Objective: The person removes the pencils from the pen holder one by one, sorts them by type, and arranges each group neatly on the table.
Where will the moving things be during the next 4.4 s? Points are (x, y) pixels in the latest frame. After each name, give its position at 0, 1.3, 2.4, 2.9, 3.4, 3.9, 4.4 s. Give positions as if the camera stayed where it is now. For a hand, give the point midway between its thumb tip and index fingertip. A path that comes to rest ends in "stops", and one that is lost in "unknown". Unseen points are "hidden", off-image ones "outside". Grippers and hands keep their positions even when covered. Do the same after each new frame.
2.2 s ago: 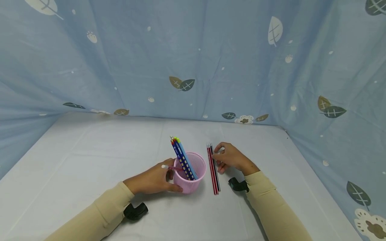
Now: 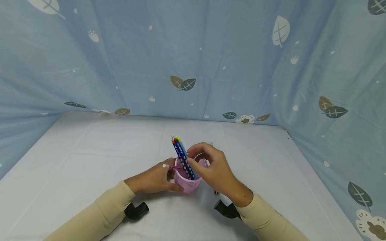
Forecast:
red pencil with white eraser: (176, 167) (175, 168) (179, 168) (185, 162) (195, 155) (207, 147) (216, 138)
right hand: (186, 158) (173, 171) (175, 170) (183, 165) (195, 154) (209, 143) (218, 131)

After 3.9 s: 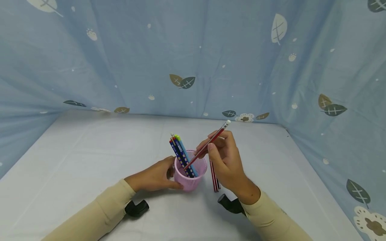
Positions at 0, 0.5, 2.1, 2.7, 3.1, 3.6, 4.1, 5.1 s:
red pencil with white eraser: (207, 145) (216, 137) (218, 147) (218, 156) (218, 160) (218, 163) (218, 166) (218, 168)
right hand: (208, 141) (217, 129) (215, 135) (215, 145) (214, 150) (213, 152) (213, 152) (204, 143)

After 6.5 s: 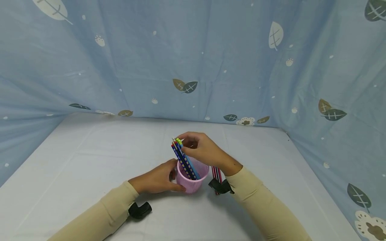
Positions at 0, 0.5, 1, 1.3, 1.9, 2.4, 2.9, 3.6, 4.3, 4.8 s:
black striped pencil with white eraser: (184, 158) (184, 158) (185, 158) (185, 152) (188, 142) (197, 131) (215, 127) (226, 138) (215, 142) (223, 140)
right hand: (177, 145) (176, 149) (178, 147) (181, 144) (188, 133) (203, 122) (227, 113) (237, 120) (228, 131) (238, 128)

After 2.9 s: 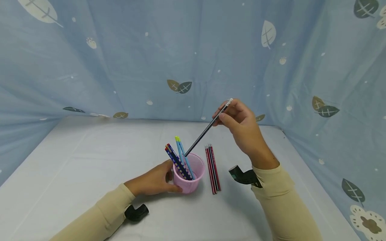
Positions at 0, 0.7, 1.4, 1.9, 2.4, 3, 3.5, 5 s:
black striped pencil with white eraser: (209, 127) (221, 137) (211, 142) (218, 140) (227, 146) (221, 164) (219, 165) (214, 152)
right hand: (220, 113) (232, 119) (223, 130) (232, 127) (230, 127) (217, 146) (214, 150) (208, 141)

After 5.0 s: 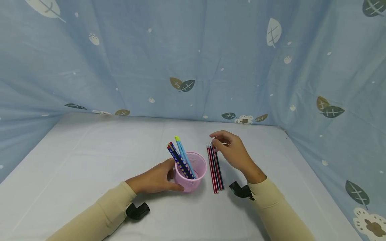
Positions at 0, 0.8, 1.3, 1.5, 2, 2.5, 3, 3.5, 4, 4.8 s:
blue pencil with white dots: (180, 163) (180, 163) (180, 163) (180, 163) (180, 163) (180, 163) (180, 161) (179, 161) (177, 158) (172, 148)
left hand: (182, 178) (182, 177) (180, 177) (176, 171) (166, 153) (174, 156) (175, 159) (174, 160) (172, 155) (168, 144)
right hand: (210, 140) (193, 164) (191, 166) stops

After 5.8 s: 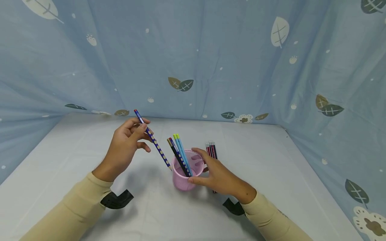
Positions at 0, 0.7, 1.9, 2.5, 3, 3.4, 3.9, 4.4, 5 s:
blue pencil with white dots: (153, 140) (158, 162) (153, 175) (152, 175) (150, 179) stops
left hand: (146, 125) (161, 145) (156, 160) (153, 158) (153, 153) (162, 146) (171, 151) (173, 155) (174, 157)

